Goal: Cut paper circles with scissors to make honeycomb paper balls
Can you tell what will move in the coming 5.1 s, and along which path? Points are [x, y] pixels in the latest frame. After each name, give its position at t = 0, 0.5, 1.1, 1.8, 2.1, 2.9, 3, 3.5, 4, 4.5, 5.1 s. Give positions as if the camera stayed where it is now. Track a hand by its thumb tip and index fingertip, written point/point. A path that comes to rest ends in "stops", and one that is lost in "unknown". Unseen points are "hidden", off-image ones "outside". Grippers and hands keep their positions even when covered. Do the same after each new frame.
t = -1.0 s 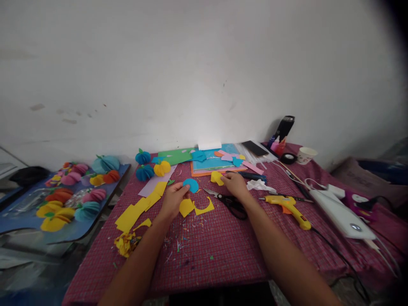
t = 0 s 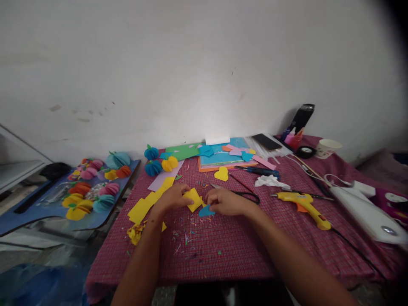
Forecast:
blue paper circle template: [207, 212] [211, 218] [206, 190] [205, 185] stops
folded yellow paper rectangle: [193, 199] [193, 200] [204, 184] [204, 181] [203, 181] [203, 182] [203, 182] [203, 181] [204, 180] [203, 179] [200, 182]
left hand: [191, 201]/[190, 194] [187, 197]/[186, 197] [202, 187]/[200, 191] [203, 185]/[200, 185] [205, 188]/[202, 185] [204, 188]/[203, 184] [204, 188]/[203, 184] [204, 188]/[202, 185] [202, 184]/[201, 184] [202, 184]/[202, 185] [203, 186]/[204, 186]
right hand: [212, 209]/[211, 211] [218, 216]/[216, 218] [211, 189]/[213, 194] [210, 185]/[215, 190] [210, 184]/[215, 191] [210, 186]/[216, 191] [210, 186]/[216, 190] [210, 186]/[216, 191] [210, 186]/[216, 190] [210, 185]/[216, 190] [214, 176]/[211, 188]

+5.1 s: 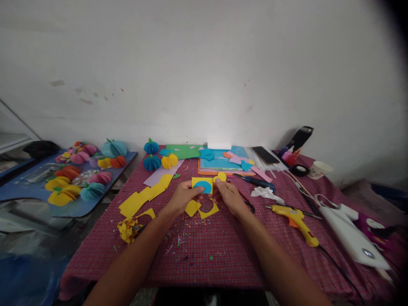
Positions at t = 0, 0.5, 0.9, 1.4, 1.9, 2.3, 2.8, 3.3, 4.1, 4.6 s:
folded yellow paper rectangle: [202, 184] [203, 183] [203, 183] [203, 183] [203, 183] [203, 183] [200, 181] [204, 182] [202, 185] [195, 179]
black-handled scissors: [242, 200] [242, 200] [242, 200] [242, 200] [242, 200] [242, 200] [242, 200] [242, 200] [242, 200] [230, 204]
left hand: [204, 188]/[204, 188] [205, 189]/[204, 190] [205, 189]/[204, 190] [205, 189]/[205, 190] [205, 189]/[204, 189] [205, 189]/[204, 189] [202, 185]/[202, 186] [199, 181]/[205, 188] [206, 192]/[205, 192] [199, 185]/[198, 184]
right hand: [216, 180]/[211, 192] [208, 189]/[209, 198] [208, 189]/[209, 197] [208, 190]/[209, 197] [208, 190]/[209, 197] [208, 189]/[210, 197] [212, 189]/[213, 193] [209, 190]/[213, 196] [208, 193]/[212, 199] [234, 199]/[232, 199]

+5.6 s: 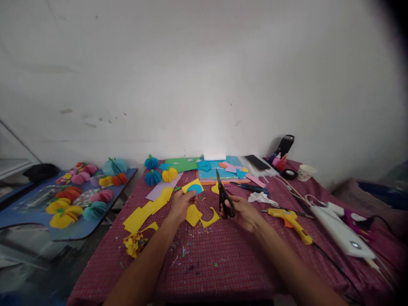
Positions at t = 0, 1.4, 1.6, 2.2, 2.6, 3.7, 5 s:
folded yellow paper rectangle: [192, 186] [185, 181] stops
black-handled scissors: [222, 196] [203, 201] [203, 202] [203, 201] [203, 201] [205, 203] [209, 203]
right hand: [226, 203]/[223, 201] [203, 208]/[201, 206] [203, 208]/[201, 207] [204, 208]/[201, 209] [203, 208]/[201, 211] [204, 209]/[205, 213] [208, 208]/[207, 208]

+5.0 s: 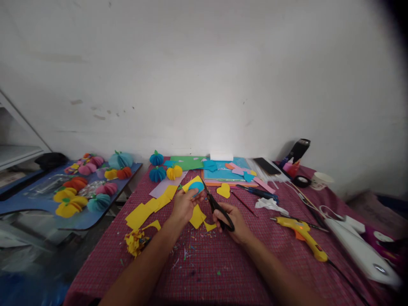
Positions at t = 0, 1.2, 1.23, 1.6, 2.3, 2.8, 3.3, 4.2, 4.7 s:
right hand: [214, 212]/[213, 212] [220, 211]/[218, 213] [220, 211]/[218, 213] [221, 212]/[219, 212] [223, 212]/[221, 211] [220, 207]/[217, 208] [215, 209]/[211, 208] stops

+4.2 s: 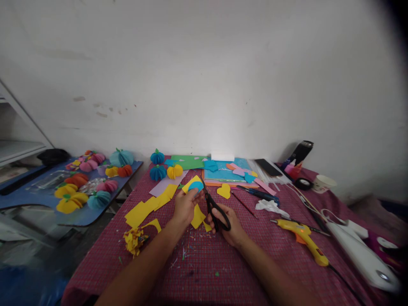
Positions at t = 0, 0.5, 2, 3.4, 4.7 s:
black-handled scissors: [212, 205] [212, 205] [213, 206] [218, 206] [222, 206]
right hand: [213, 210]/[210, 213] [213, 211]/[211, 212] [214, 211]/[212, 215] [219, 212]/[219, 215] [223, 211]/[220, 211]

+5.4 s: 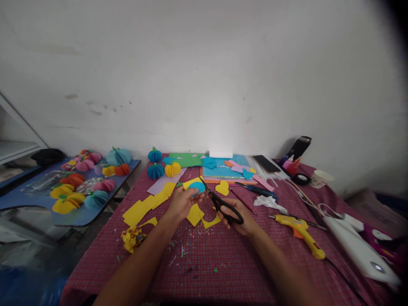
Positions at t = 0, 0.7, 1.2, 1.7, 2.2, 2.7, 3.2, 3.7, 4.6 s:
blue paper circle template: [197, 188] [198, 190] [198, 190] [198, 191] [200, 194] [201, 196] [201, 197] [201, 198] [202, 201]
folded yellow paper rectangle: [194, 184] [195, 186] [194, 186] [195, 187] [197, 189] [198, 191] [199, 191] [199, 193] [200, 196]
black-handled scissors: [220, 203] [223, 204] [224, 204] [225, 204] [225, 205] [225, 206] [225, 206] stops
left hand: [199, 190]/[198, 188] [200, 192]/[199, 190] [200, 193]/[199, 190] [200, 193]/[199, 191] [202, 196]/[201, 194] [203, 197]/[202, 195] [203, 199]/[203, 196] [203, 200]/[203, 197] [204, 203]/[203, 200]
right hand: [221, 208]/[218, 209] [227, 210]/[222, 211] [227, 210]/[223, 210] [227, 212]/[223, 211] [228, 212]/[223, 211] [228, 212]/[225, 213] [228, 212]/[223, 212] [228, 215]/[223, 211] [228, 216]/[222, 212]

